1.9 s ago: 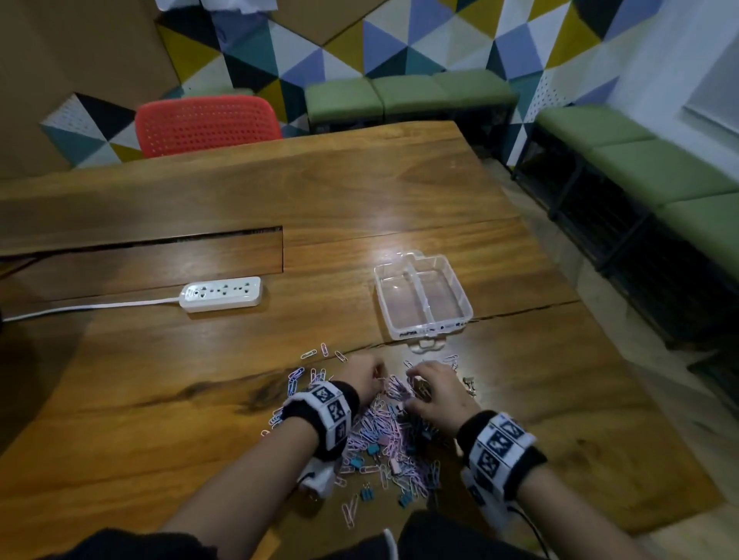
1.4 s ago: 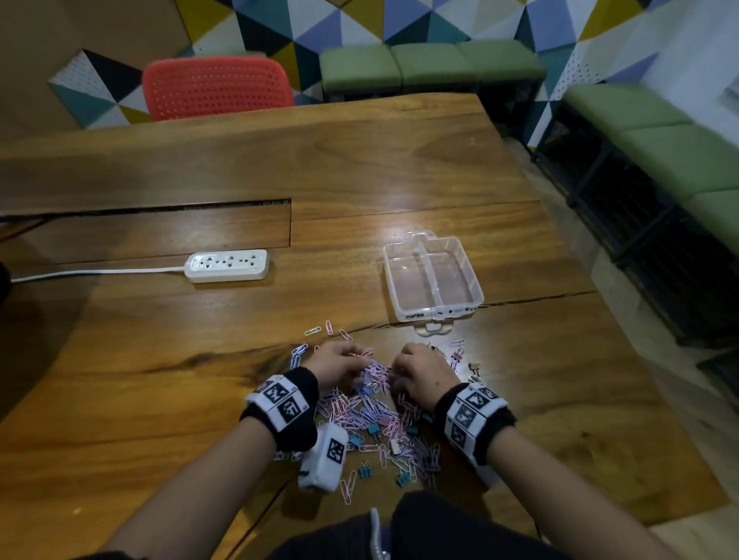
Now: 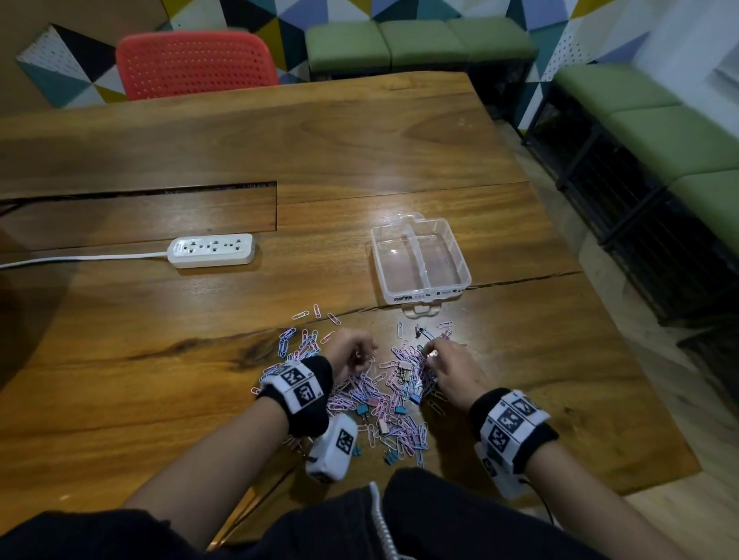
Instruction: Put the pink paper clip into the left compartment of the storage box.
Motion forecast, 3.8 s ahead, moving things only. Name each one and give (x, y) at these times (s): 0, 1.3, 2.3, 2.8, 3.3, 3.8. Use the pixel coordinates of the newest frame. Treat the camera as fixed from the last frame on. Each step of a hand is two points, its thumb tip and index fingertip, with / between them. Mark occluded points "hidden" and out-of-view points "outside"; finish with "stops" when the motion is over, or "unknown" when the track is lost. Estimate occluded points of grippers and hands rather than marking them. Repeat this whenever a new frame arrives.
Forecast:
small bunch of paper clips: hidden (451, 375) hidden hidden (461, 413) hidden
left hand: (374, 354)/(369, 350) (404, 392)/(401, 345) (390, 361)/(389, 369) (401, 385)/(385, 378) (382, 368)/(382, 365) (417, 449)/(416, 416)
right hand: (426, 356)/(422, 352) (453, 363)/(443, 364) (424, 370)/(430, 369) (445, 386)/(438, 378) (455, 391)/(446, 391) (435, 398)/(446, 398)

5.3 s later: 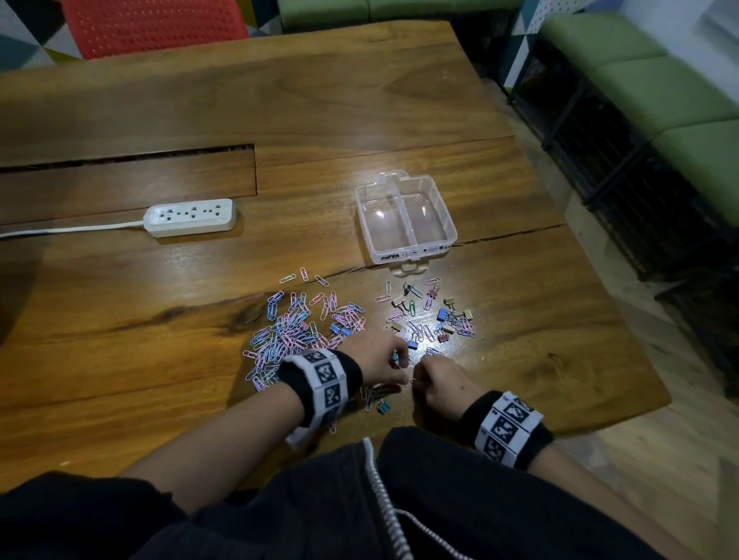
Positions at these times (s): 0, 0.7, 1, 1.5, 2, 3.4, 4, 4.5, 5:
bunch of pink and blue paper clips: hidden (371, 329) (339, 283) (384, 228) stops
small bunch of paper clips: hidden (433, 275) (397, 211) hidden hidden hidden hidden hidden hidden
left hand: (411, 374)/(403, 365) (392, 323)/(390, 334) (348, 272)/(343, 266) (392, 177)/(401, 194) (390, 315)/(394, 294) (416, 324)/(412, 315) (421, 325)/(412, 317) (414, 331)/(407, 326) (416, 327)/(406, 337)
right hand: (422, 379)/(419, 376) (424, 271)/(433, 273) (392, 211)/(392, 209) (445, 239)/(438, 238) (459, 344)/(461, 323) (459, 341)/(462, 335) (437, 347)/(452, 349) (437, 352)/(442, 357) (495, 308)/(490, 313)

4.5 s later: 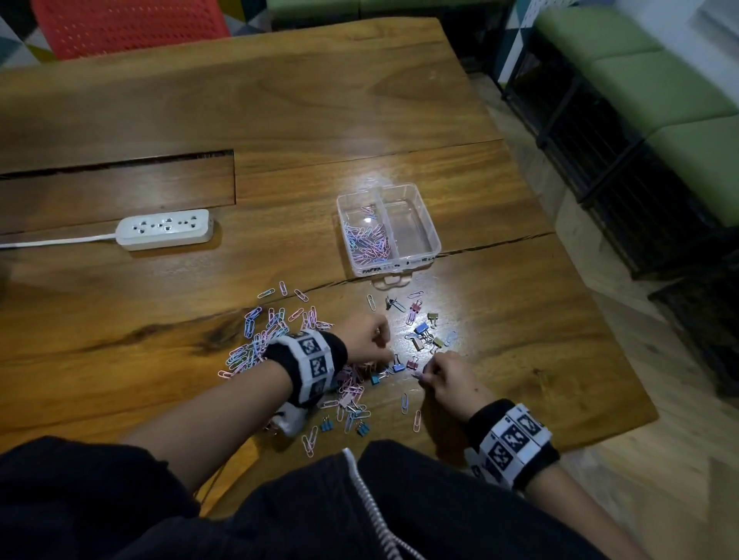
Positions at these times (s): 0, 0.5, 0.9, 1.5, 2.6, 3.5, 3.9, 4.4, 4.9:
small bunch of colored paper clips: hidden (483, 346) hidden hidden hidden hidden hidden (413, 347) hidden
left hand: (395, 349)/(388, 344) (398, 344)/(388, 355) (418, 317)/(413, 319) (410, 310)/(409, 322) (382, 294)/(378, 300) (406, 301)/(395, 304) (374, 307)/(374, 305) (372, 341)/(369, 333) (362, 348)/(358, 339)
right hand: (420, 370)/(424, 376) (479, 325)/(473, 332) (445, 346)/(452, 342) (450, 330)/(434, 319) (410, 326)/(413, 330) (411, 291)/(420, 289) (412, 295)/(415, 298) (405, 327)/(400, 316) (390, 360)/(406, 359)

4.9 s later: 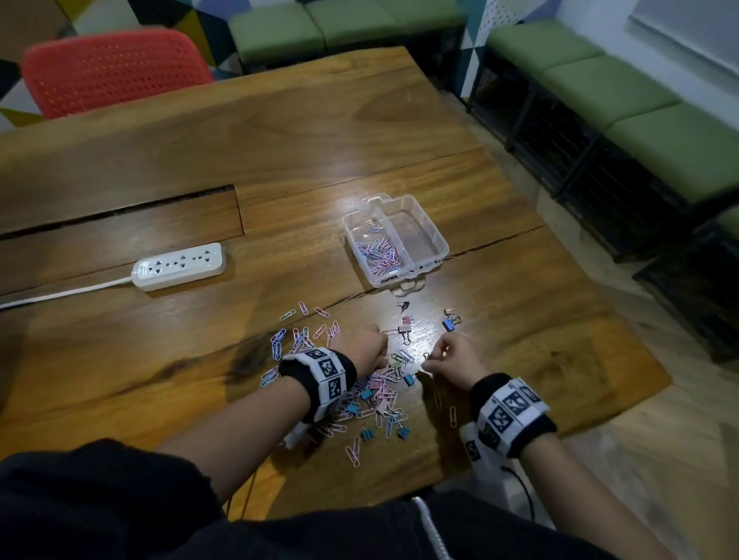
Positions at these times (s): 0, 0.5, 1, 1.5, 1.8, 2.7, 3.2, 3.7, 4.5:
handful of pink and blue paper clips: hidden (361, 344) (364, 344) (367, 345) (369, 346) (363, 345) (359, 344) (356, 349) (349, 357)
small bunch of colored paper clips: hidden hidden hidden hidden (449, 348) hidden hidden hidden (425, 361)
left hand: (389, 354)/(382, 347) (368, 332)/(372, 331) (404, 346)/(390, 330) (394, 332)/(388, 339) (386, 333)/(383, 332) (410, 362)/(397, 358) (369, 333)/(365, 328) (405, 363)/(392, 351) (357, 348)/(354, 338)
right hand: (418, 361)/(434, 358) (392, 370)/(408, 356) (406, 354)/(413, 356) (416, 330)/(425, 341) (437, 326)/(429, 323) (430, 397)/(428, 384) (430, 380)/(437, 387) (419, 389)/(428, 393) (420, 363)/(410, 354)

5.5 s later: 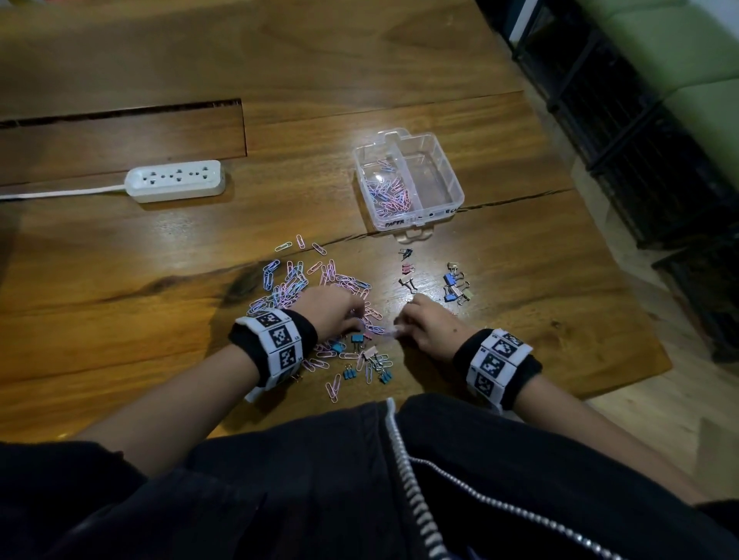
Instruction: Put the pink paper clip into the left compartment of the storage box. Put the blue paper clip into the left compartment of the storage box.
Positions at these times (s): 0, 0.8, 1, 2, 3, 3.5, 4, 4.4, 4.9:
handful of pink and blue paper clips: hidden (318, 287) (323, 279) hidden (397, 187) hidden hidden hidden hidden
small bunch of colored paper clips: hidden (401, 303) (378, 278) hidden hidden hidden hidden hidden hidden
left hand: (368, 321)/(362, 312) (327, 264)/(332, 275) (332, 270)/(327, 297) (353, 314)/(338, 320) (408, 173)/(411, 180) (329, 257)/(339, 243) (360, 294)/(361, 286) (358, 291)/(361, 287) (370, 279)/(361, 279)
right hand: (396, 325)/(397, 322) (387, 277)/(381, 290) (383, 286)/(371, 294) (387, 273)/(396, 281) (411, 235)/(405, 230) (366, 307)/(355, 278) (363, 314)/(371, 289) (380, 299)/(381, 293) (410, 287)/(395, 286)

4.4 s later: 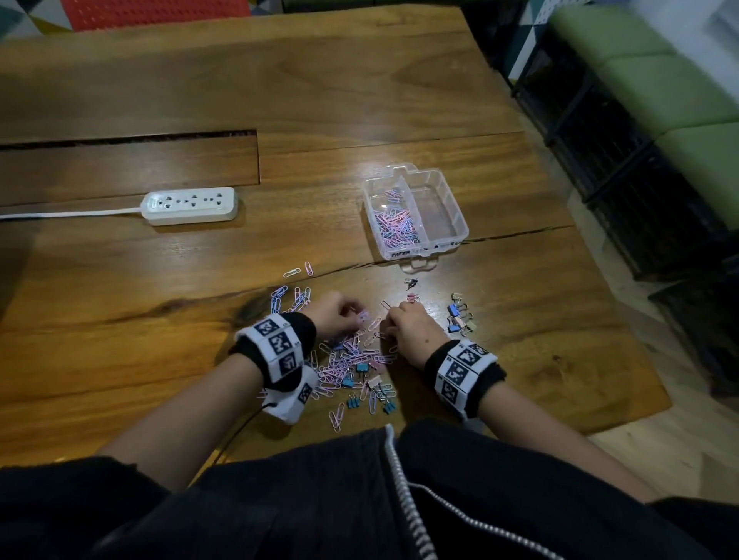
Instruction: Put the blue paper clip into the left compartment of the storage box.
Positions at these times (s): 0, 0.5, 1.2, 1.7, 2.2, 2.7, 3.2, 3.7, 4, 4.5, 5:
few pink and blue paper clips: hidden (416, 327) (390, 351) (398, 342) (407, 332) (403, 334) (400, 329) (398, 324) (395, 332) (399, 328) hidden
left hand: (364, 320)/(367, 315) (377, 308)/(368, 308) (386, 329)/(373, 326) (358, 301)/(364, 299) (377, 339)/(366, 331) (355, 305)/(361, 308) (377, 343)/(364, 332) (382, 345)/(368, 338) (362, 320)/(362, 318) (378, 342)/(366, 337) (366, 314)/(362, 324)
right hand: (385, 328)/(386, 322) (415, 318)/(401, 317) (384, 357)/(391, 337) (388, 358)/(390, 357) (413, 337)/(398, 328) (401, 326)/(401, 339) (395, 352)/(402, 355) (394, 316)/(403, 329) (388, 345)/(394, 330) (411, 338)/(398, 331) (386, 362)/(385, 348)

